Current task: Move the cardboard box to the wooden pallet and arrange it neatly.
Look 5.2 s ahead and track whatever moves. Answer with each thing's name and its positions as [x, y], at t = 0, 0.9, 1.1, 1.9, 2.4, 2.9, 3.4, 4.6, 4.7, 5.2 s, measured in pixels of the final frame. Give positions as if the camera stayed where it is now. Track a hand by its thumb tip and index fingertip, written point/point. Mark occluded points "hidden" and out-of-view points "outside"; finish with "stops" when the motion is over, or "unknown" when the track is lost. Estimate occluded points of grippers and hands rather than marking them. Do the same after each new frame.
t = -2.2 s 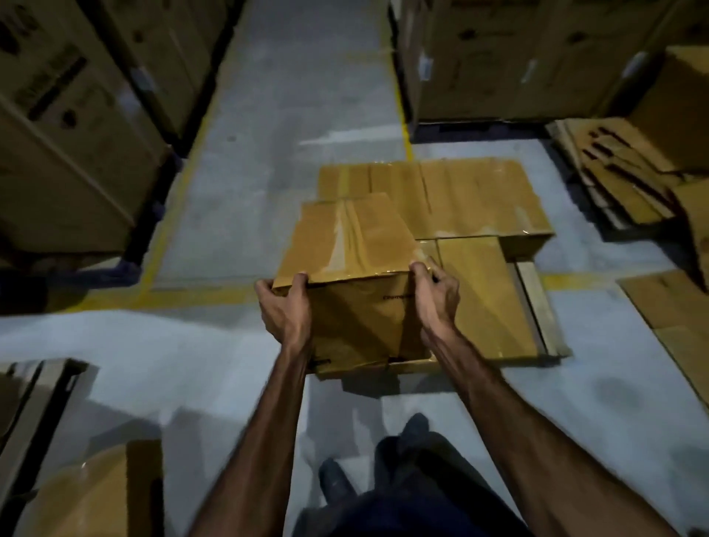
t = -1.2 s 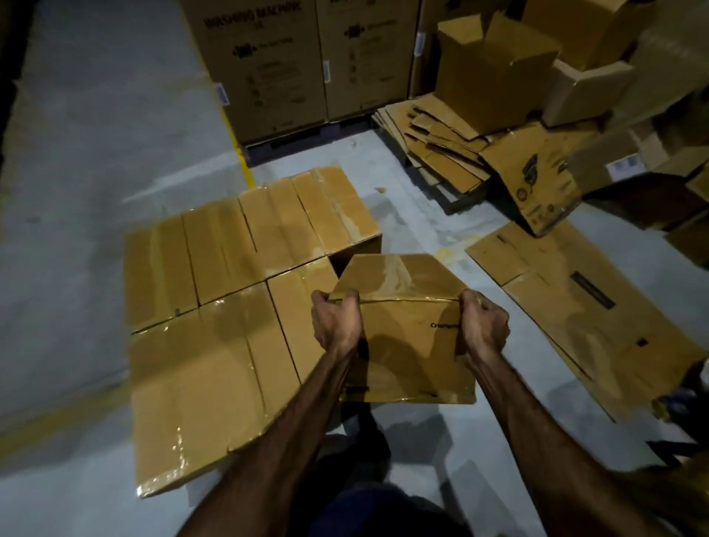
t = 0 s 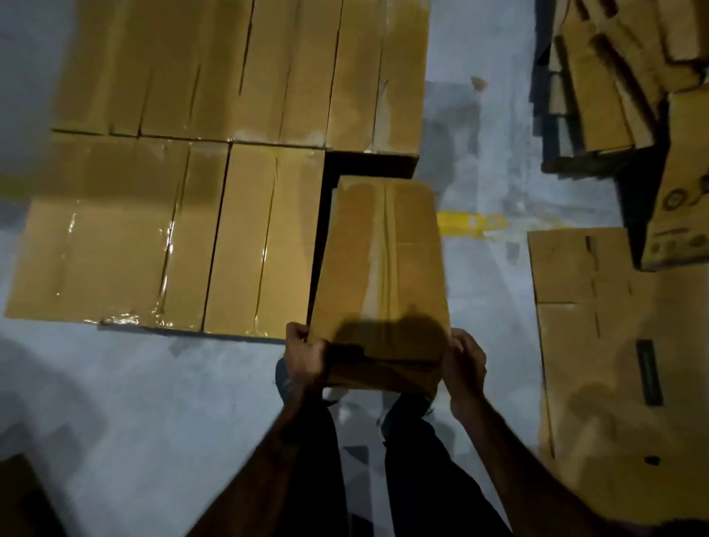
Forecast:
taped brown cardboard box: [380, 277] [373, 262] [373, 263] [376, 264] [372, 260] [367, 258] stops
left hand: [322, 337]/[314, 337] [328, 347]/[319, 332] [329, 349]/[321, 333] [340, 367]/[344, 307] [341, 362]/[348, 307] [324, 353]/[341, 306] [321, 347]/[343, 304] [330, 344]/[345, 306] stops
right hand: [447, 348]/[443, 339] [408, 348]/[407, 333] [415, 343]/[409, 324] [412, 298]/[413, 274] [409, 291]/[408, 264] [402, 297]/[408, 262] [404, 290]/[409, 257] [407, 285]/[411, 256] stops

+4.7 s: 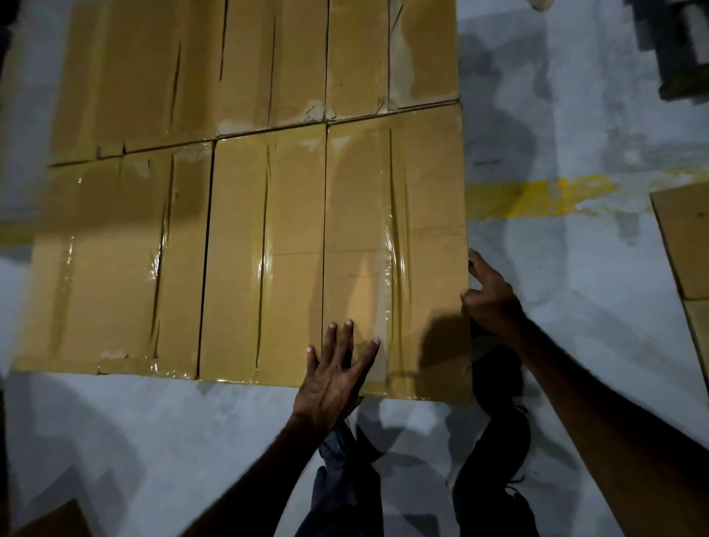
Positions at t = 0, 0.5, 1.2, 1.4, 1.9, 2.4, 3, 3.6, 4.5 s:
left hand: [356, 389]/[369, 334] [351, 389]/[370, 332] [327, 412]/[325, 408] [340, 408]/[340, 380] [343, 410]/[337, 380] [345, 408]/[341, 379] [325, 386]/[325, 391] [363, 273]/[328, 226] [354, 296]/[325, 259]
right hand: [464, 296]/[462, 252] [463, 301]/[471, 252] [447, 391]/[455, 374] [454, 396]/[453, 384] [455, 391]/[458, 392] [455, 383]/[456, 385] [455, 374]/[463, 352] [458, 253]/[457, 216] [476, 315]/[499, 277]

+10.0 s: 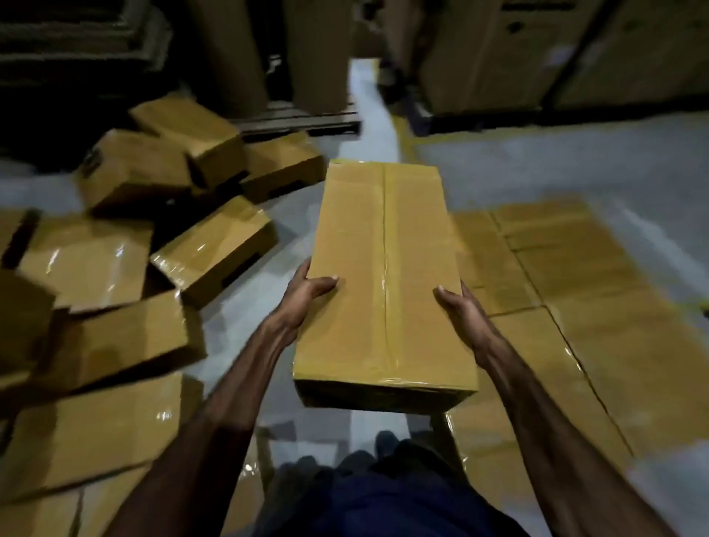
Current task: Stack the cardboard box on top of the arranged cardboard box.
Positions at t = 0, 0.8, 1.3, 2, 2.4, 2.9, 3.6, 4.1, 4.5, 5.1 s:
taped brown cardboard box: [385, 282] [598, 431] [661, 428] outside outside outside outside outside outside outside
left hand: [338, 277]/[330, 259] [581, 376]/[585, 352] [652, 368]/[653, 356] outside [704, 352]/outside [682, 365]/[699, 351] [682, 367]/[700, 356] [683, 366]/[698, 350] [653, 366]/[645, 354] [626, 364]/[635, 356]
right hand: [435, 289]/[437, 276] [707, 490]/outside outside outside outside outside outside outside outside [703, 478]/outside

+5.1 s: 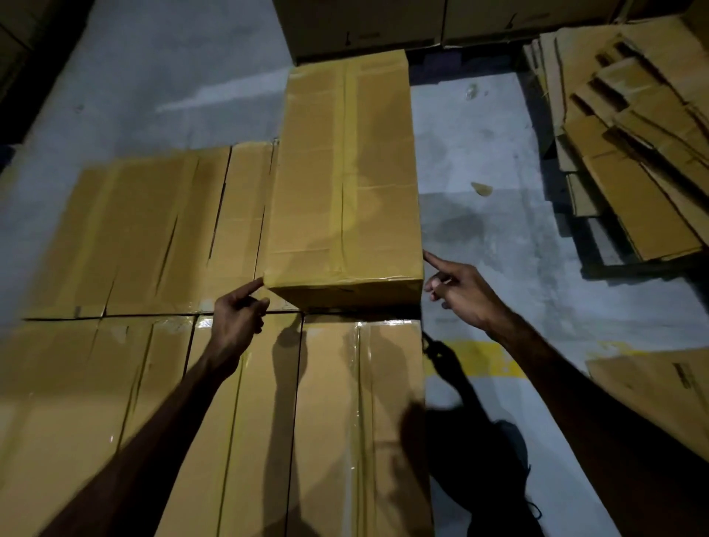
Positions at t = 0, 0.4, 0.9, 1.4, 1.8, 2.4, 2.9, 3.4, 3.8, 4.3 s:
left hand: [264, 301]/[260, 277] [262, 324]/[258, 280] [262, 328]/[256, 281] [270, 328]/[260, 280] [269, 328]/[257, 281] [273, 262]/[257, 236] [371, 235]/[363, 207] [422, 227]/[401, 194] [411, 231]/[390, 199] [321, 244]/[293, 219]
right hand: [437, 284]/[426, 252] [447, 309]/[424, 254] [449, 313]/[418, 255] [446, 312]/[423, 254] [444, 309]/[422, 253] [437, 260]/[435, 235] [431, 252]/[432, 235] [441, 237]/[439, 224] [431, 240]/[435, 223] [416, 230]/[424, 212]

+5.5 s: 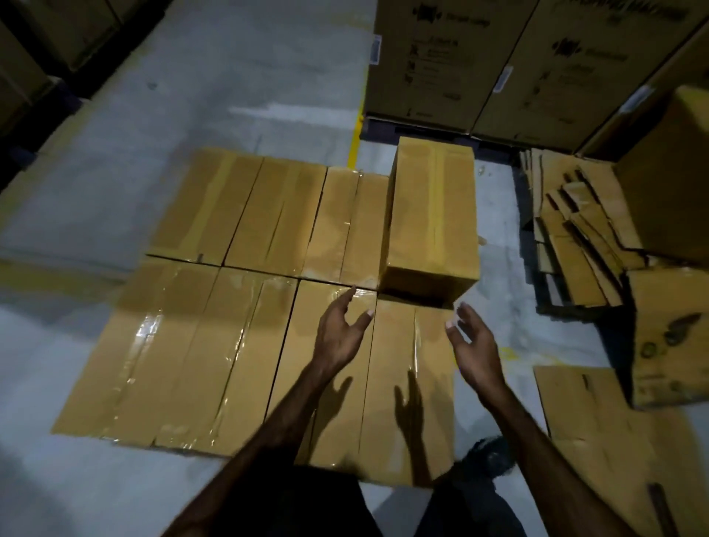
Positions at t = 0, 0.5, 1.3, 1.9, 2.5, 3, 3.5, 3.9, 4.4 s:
left hand: [371, 311]/[353, 287] [303, 395]/[282, 357] outside unknown
right hand: [447, 324]/[461, 306] [387, 400]/[402, 361] outside unknown

